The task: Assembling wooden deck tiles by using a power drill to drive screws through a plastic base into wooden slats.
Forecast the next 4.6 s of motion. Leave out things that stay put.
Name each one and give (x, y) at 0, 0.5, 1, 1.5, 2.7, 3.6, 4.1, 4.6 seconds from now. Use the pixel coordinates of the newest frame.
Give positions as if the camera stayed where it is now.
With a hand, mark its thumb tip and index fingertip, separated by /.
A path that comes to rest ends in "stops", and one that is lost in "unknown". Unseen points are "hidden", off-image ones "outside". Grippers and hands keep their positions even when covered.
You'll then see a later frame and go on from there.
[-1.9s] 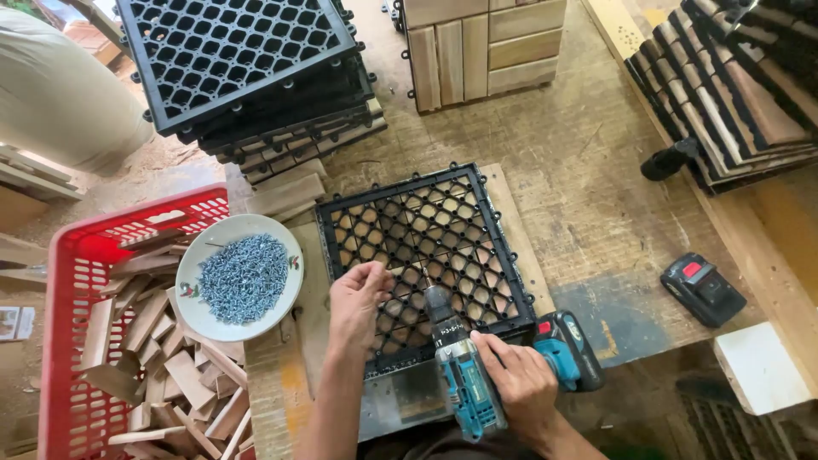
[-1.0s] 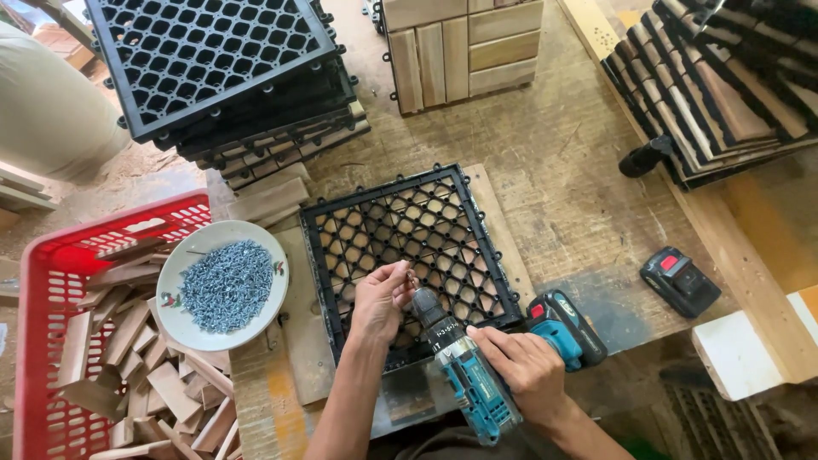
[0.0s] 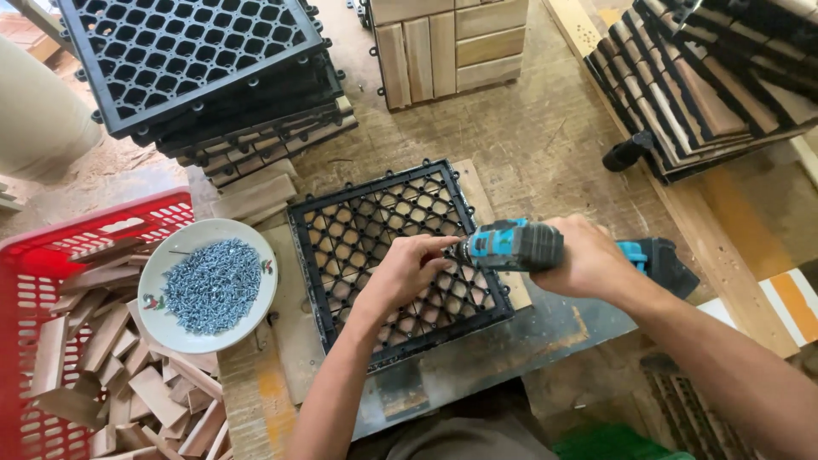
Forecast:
teal and black cordless drill: (530, 248) (509, 225) (510, 221) (497, 219) (490, 209) (507, 245) (507, 374) (505, 367)
left hand: (448, 261)/(459, 237) (457, 255)/(460, 231) (458, 256)/(462, 238) (451, 256)/(451, 245) (451, 248)/(450, 197) (427, 264)/(422, 231) (385, 309)/(393, 314) (377, 310)/(385, 318)
right hand: (539, 283)/(544, 266) (518, 251)/(524, 240) (523, 247)/(526, 235) (509, 242)/(511, 231) (506, 225)/(504, 214) (516, 266)/(511, 253) (485, 381)/(482, 338) (482, 383)/(475, 340)

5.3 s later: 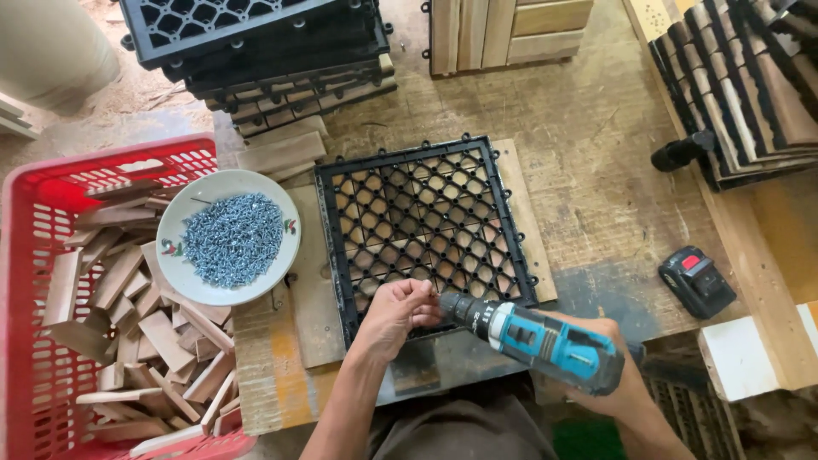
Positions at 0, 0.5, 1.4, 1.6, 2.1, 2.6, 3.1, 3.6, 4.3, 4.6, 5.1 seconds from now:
teal and black cordless drill: (550, 345) (545, 237) (499, 218) (500, 220) (494, 229) (572, 248) (583, 247) (581, 247) (577, 251) (577, 254) (574, 259)
left hand: (432, 282)/(435, 297) (477, 266)/(478, 196) (452, 257)/(456, 200) (454, 259)/(455, 201) (457, 274)/(450, 220) (255, 254)/(246, 246) (252, 254)/(245, 253) (251, 263)/(246, 261) (246, 256)/(243, 261) (237, 256)/(234, 259) (264, 243)/(248, 226)
right hand: (540, 360)/(525, 314) (530, 271)/(544, 243) (506, 246)/(518, 235) (510, 245)/(518, 234) (517, 249)/(502, 241) (565, 265)/(576, 267) (567, 273)/(586, 270) (567, 268)/(573, 264) (565, 272)/(568, 251) (569, 280)/(573, 248) (564, 278)/(573, 275)

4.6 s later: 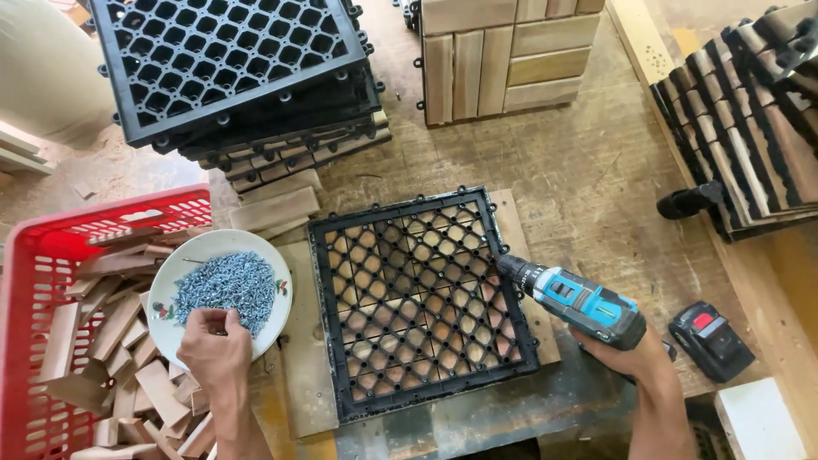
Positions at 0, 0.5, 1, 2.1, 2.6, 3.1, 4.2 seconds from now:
teal and black cordless drill: (583, 304) (579, 313) (541, 406) (540, 414) (543, 369) (471, 243) (438, 228)
small metal screw: hidden hidden hidden (401, 377) (416, 332) hidden hidden
left hand: (231, 314)/(228, 317) (257, 304)/(242, 287) (395, 340)/(397, 341) (401, 368)/(396, 383) (412, 318)/(416, 331) (423, 274)/(417, 219) (408, 265)/(398, 221)
right hand: (574, 332)/(578, 297) (569, 334)/(579, 330) (537, 404)/(517, 369) (561, 416)/(556, 393) (530, 411)/(516, 381) (469, 280)/(476, 259) (452, 248)/(459, 242)

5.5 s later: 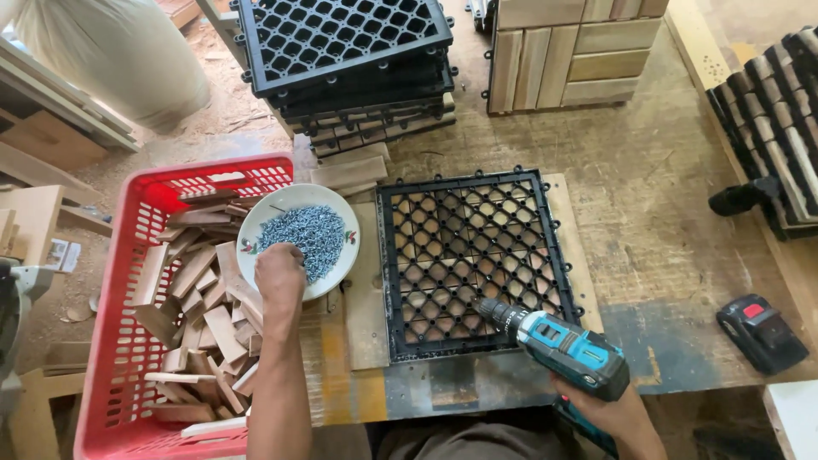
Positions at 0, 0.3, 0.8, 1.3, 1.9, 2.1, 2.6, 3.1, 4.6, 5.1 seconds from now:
teal and black cordless drill: (569, 354) (562, 351) (532, 360) (526, 361) (491, 221) (480, 210) (463, 202) (461, 207) (550, 348) (513, 347)
left hand: (296, 262)/(302, 258) (324, 252)/(327, 251) (405, 280)/(414, 287) (413, 283)/(423, 293) (457, 247)/(453, 188) (447, 241)/(440, 183) (435, 233)/(424, 180) (435, 238)/(427, 186) (299, 250)/(302, 253) (376, 288)/(380, 288)
right hand: (548, 382)/(550, 372) (529, 378)/(534, 365) (494, 381)/(496, 365) (494, 378)/(493, 362) (491, 246)/(495, 244) (485, 234)/(492, 233) (470, 225)/(478, 220) (466, 226)/(475, 224) (525, 377)/(522, 369) (487, 370)/(487, 370)

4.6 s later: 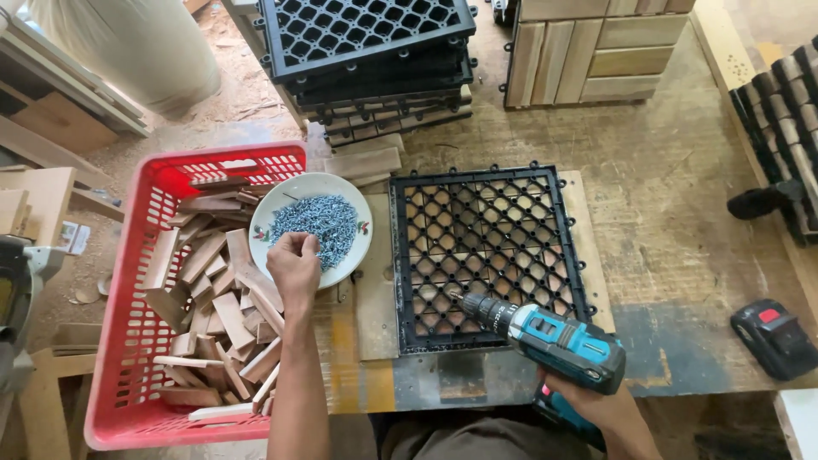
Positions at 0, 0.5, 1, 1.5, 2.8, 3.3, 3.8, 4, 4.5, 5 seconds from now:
teal and black cordless drill: (562, 346) (527, 343) (527, 334) (521, 335) (465, 200) (440, 209) (442, 210) (447, 219) (578, 378) (577, 378)
left hand: (312, 239)/(316, 243) (390, 280)/(393, 280) (393, 282)/(400, 282) (396, 284)/(403, 286) (424, 238)/(419, 239) (412, 244)/(405, 248) (413, 243)/(404, 248) (411, 248)/(405, 252) (443, 306)/(454, 311) (446, 306)/(458, 312)
right hand: (536, 374)/(533, 366) (500, 366)/(499, 365) (506, 373)/(503, 352) (505, 358)/(503, 331) (465, 220)/(474, 223) (446, 227)/(457, 227) (450, 229)/(460, 226) (464, 238)/(470, 234) (534, 388)/(544, 383) (538, 395)/(543, 381)

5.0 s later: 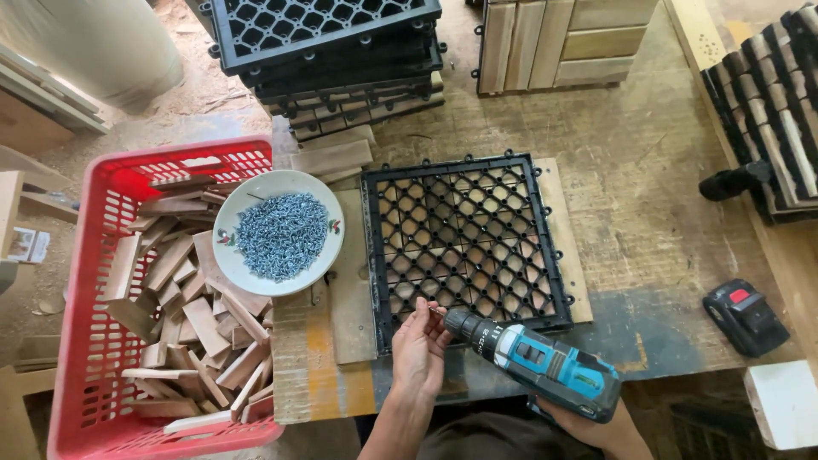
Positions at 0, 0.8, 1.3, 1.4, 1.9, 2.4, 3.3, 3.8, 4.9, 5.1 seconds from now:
teal and black cordless drill: (552, 367) (545, 248) (503, 223) (501, 221) (485, 219) (450, 218) (454, 234) (471, 232) (612, 328) (610, 342)
left hand: (421, 299)/(434, 305) (501, 288)/(512, 206) (462, 251)/(459, 189) (460, 253)/(456, 193) (455, 252)/(450, 188) (435, 256)/(418, 195) (432, 268)/(415, 216) (439, 267)/(429, 212) (286, 247)/(286, 244) (291, 240)/(286, 243)
right hand: (514, 386)/(519, 371) (532, 278)/(537, 264) (510, 254)/(515, 249) (510, 246)/(515, 244) (500, 241)/(503, 238) (465, 239)/(470, 225) (474, 257)/(483, 243) (482, 252)/(498, 244) (577, 346)/(574, 345) (576, 361)/(572, 344)

